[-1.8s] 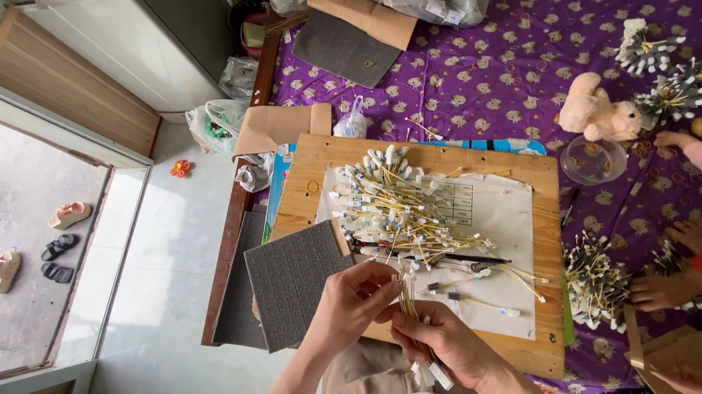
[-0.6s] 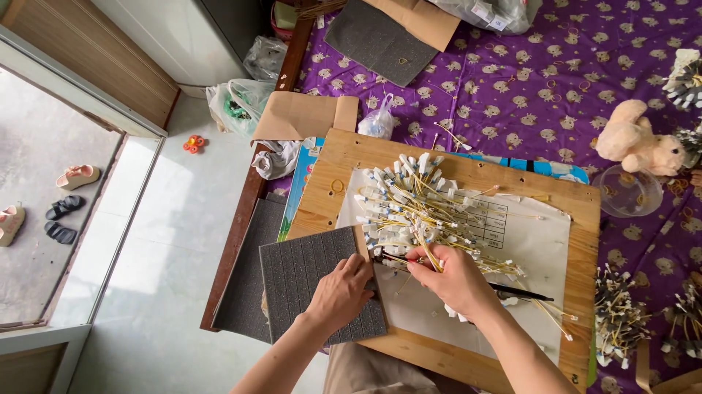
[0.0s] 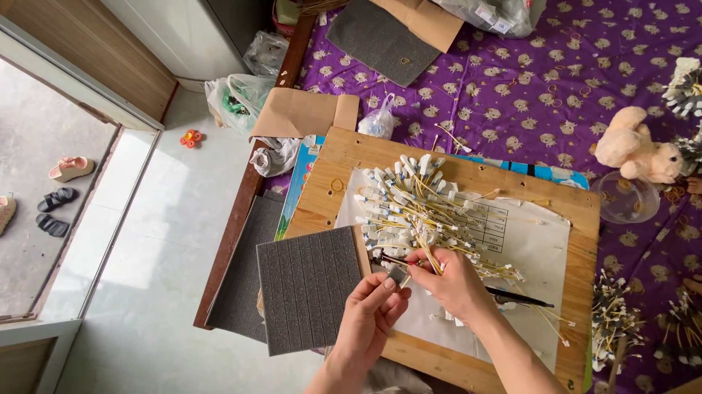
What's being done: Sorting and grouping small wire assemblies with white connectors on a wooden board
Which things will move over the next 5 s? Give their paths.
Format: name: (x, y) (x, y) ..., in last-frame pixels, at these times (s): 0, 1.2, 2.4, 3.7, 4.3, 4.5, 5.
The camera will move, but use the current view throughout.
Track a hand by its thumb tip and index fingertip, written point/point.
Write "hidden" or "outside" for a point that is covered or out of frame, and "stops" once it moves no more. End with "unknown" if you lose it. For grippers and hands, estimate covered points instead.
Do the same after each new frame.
bunch of yellow wires with white connectors: (441, 278) (459, 282) (471, 309) (440, 277) stops
small gray foam strip: (397, 275) (409, 261) (423, 303) (430, 321) stops
small gray foam strip: hidden hidden hidden hidden hidden (337, 239) (371, 268)
left hand: (392, 285)/(387, 279) (361, 252)/(403, 263) (426, 314)/(423, 281) (378, 251)/(375, 265) (339, 254)/(341, 238) (341, 255)/(330, 245) (368, 276)/(359, 279)
right hand: (411, 268)/(408, 267) (428, 282)/(431, 293) (436, 302)/(443, 318) (404, 269)/(403, 267) stops

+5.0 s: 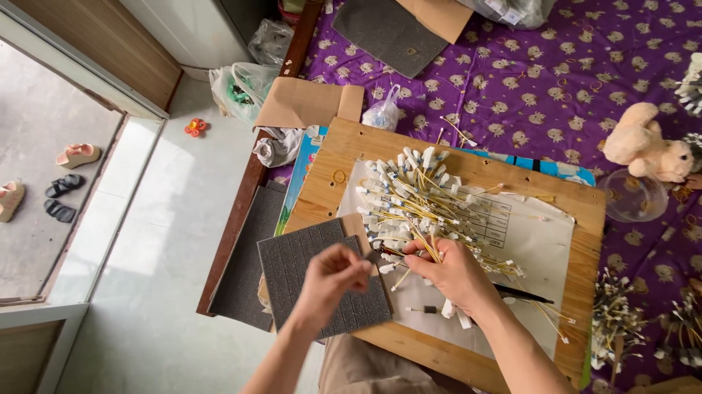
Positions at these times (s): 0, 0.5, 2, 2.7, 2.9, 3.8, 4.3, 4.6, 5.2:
bunch of yellow wires with white connectors: (442, 267) (442, 272) (444, 268) (465, 280) (466, 286) (534, 284) (456, 273) (436, 264) (437, 267)
small gray foam strip: (372, 257) (389, 268) (398, 267) (410, 270) (411, 269) (431, 308) (423, 293) stops
left hand: (369, 265)/(360, 268) (390, 275)/(381, 282) (396, 259)/(395, 273) (417, 281)/(408, 249) (386, 254)/(401, 236) (427, 300)/(430, 296) (396, 246)/(400, 244) (378, 238)/(375, 243) (334, 240)/(333, 218)
right hand: (408, 261)/(406, 259) (410, 260)/(409, 262) (414, 263)/(418, 270) (422, 274)/(423, 274) (422, 283)/(423, 282) (522, 248)/(501, 223) (425, 253)/(421, 273) (398, 251)/(401, 248) (407, 258)/(408, 253)

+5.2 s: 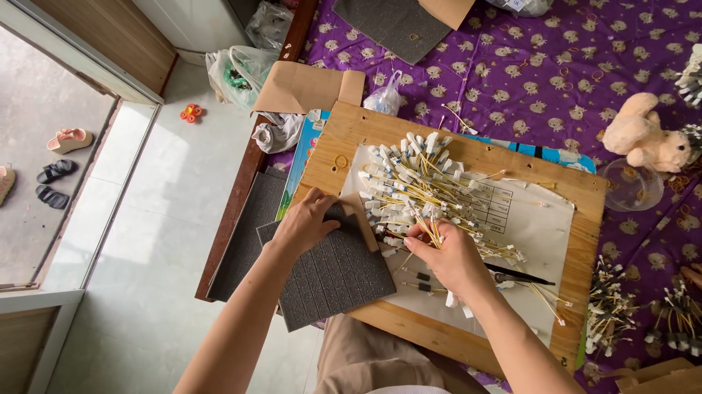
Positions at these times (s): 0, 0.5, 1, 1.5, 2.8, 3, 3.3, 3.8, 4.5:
bunch of yellow wires with white connectors: (441, 250) (446, 248) (446, 248) (446, 244) (463, 279) (472, 277) (503, 274) (459, 282) (435, 252)
small gray foam strip: (332, 213) (371, 248) (401, 242) (403, 241) (414, 264) (407, 260) (425, 291) hidden hidden
left hand: (336, 223)/(335, 202) (376, 245)/(363, 248) (399, 244)/(391, 256) (397, 247)/(404, 271) (416, 275)/(419, 235) (415, 268)/(412, 258) (420, 284)/(423, 281) (406, 241)/(414, 233) (372, 226)/(375, 238)
right hand: (411, 241)/(412, 236) (415, 241)/(411, 234) (415, 242)/(412, 234) (419, 238)/(427, 247) (424, 263)/(427, 261) (443, 250)/(428, 256) (492, 236)/(467, 224) (421, 265)/(396, 273) (406, 243)/(408, 247)

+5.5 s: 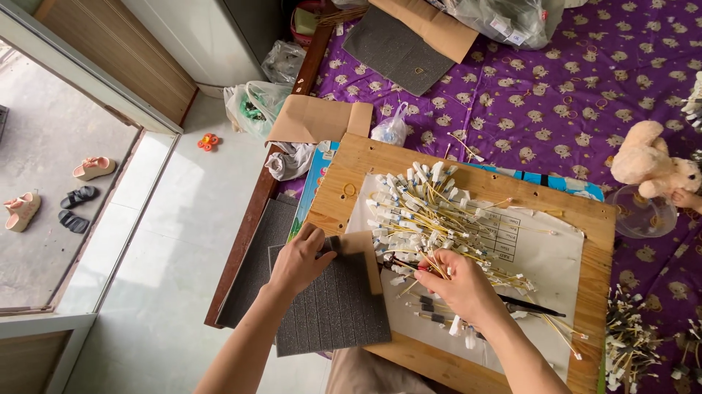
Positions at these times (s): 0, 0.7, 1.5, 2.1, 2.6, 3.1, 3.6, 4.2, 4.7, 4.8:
bunch of yellow wires with white connectors: (449, 282) (450, 281) (453, 283) (454, 276) (482, 297) (484, 306) (477, 311) (529, 325) (448, 275) (444, 270)
small gray foam strip: (332, 244) (327, 253) (409, 271) (417, 268) (432, 294) (435, 287) (432, 300) (442, 311) hidden hidden
left hand: (333, 255)/(318, 249) (335, 257)/(323, 249) (408, 275)/(401, 280) (409, 276)/(419, 298) (422, 278)/(427, 286) (407, 266)/(427, 264) (441, 314)/(432, 252) (443, 308)/(446, 294) (402, 248)/(401, 250) (393, 243)/(393, 247)
right hand: (417, 273)/(422, 278) (417, 272)/(423, 278) (420, 270)/(423, 273) (428, 266)/(434, 277) (449, 290)/(450, 295) (446, 295)/(451, 307) (440, 296)/(437, 301) (509, 293)/(494, 306) (420, 270)/(419, 273) (415, 264)/(415, 262)

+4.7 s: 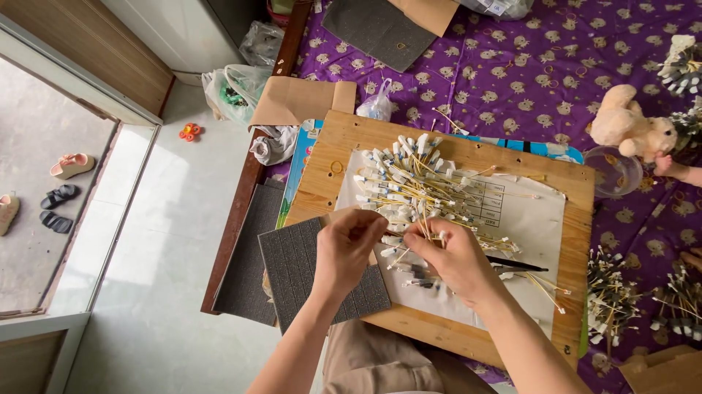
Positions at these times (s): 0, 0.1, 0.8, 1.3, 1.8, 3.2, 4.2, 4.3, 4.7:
bunch of yellow wires with white connectors: (432, 245) (429, 240) (424, 244) (424, 245) (422, 247) (450, 253) (448, 264) (447, 264) (517, 244)
small gray foam strip: hidden hidden hidden (310, 231) (368, 254) (410, 244) (411, 256) (410, 258) (420, 272)
left hand: (386, 221)/(385, 223) (377, 217)/(378, 221) (332, 227)/(332, 214) (315, 238)/(307, 227) (371, 250)/(361, 257) (384, 223)/(413, 233) (411, 269)/(414, 224) (409, 268)/(416, 230) (427, 271)/(422, 270)
right hand: (405, 242)/(404, 245) (400, 237)/(400, 235) (403, 242)/(405, 238) (402, 243)/(403, 238) (400, 240)/(401, 237) (420, 248)/(423, 244) (424, 256)/(423, 262) (422, 257)/(423, 264) (499, 232)/(478, 224)

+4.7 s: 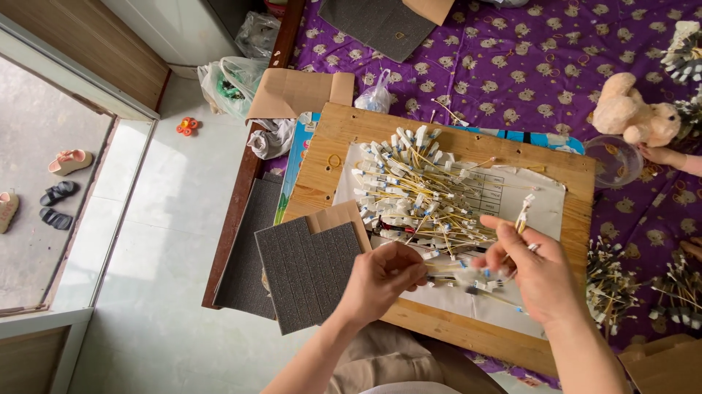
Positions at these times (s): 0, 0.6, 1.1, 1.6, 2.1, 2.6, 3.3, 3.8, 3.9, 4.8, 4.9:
bunch of yellow wires with white connectors: (516, 241) (458, 302) (474, 300) (509, 284) (426, 231) (435, 236) (434, 235) (434, 236) (434, 236) (456, 236) (458, 238)
small gray foam strip: hidden hidden hidden hidden hidden (348, 228) (386, 240) (393, 234) (393, 234) (412, 236) (414, 246)
left hand: (425, 269)/(420, 268) (432, 254)/(432, 250) (402, 246)/(407, 244) (440, 271)/(438, 262) (373, 207)/(374, 207) (347, 244)/(348, 218) (383, 240)/(372, 238) (390, 236)/(388, 240) (391, 234)/(388, 239) (379, 215)/(412, 224) (405, 238)/(415, 233)
right hand: (498, 228)/(477, 220) (450, 274)/(448, 294) (462, 278)/(446, 271) (487, 272)/(479, 276) (400, 223)/(398, 217) (407, 231)/(407, 227) (402, 231)/(402, 226) (402, 230)/(401, 228) (403, 231)/(401, 227) (419, 241)/(424, 238) (421, 240)/(425, 239)

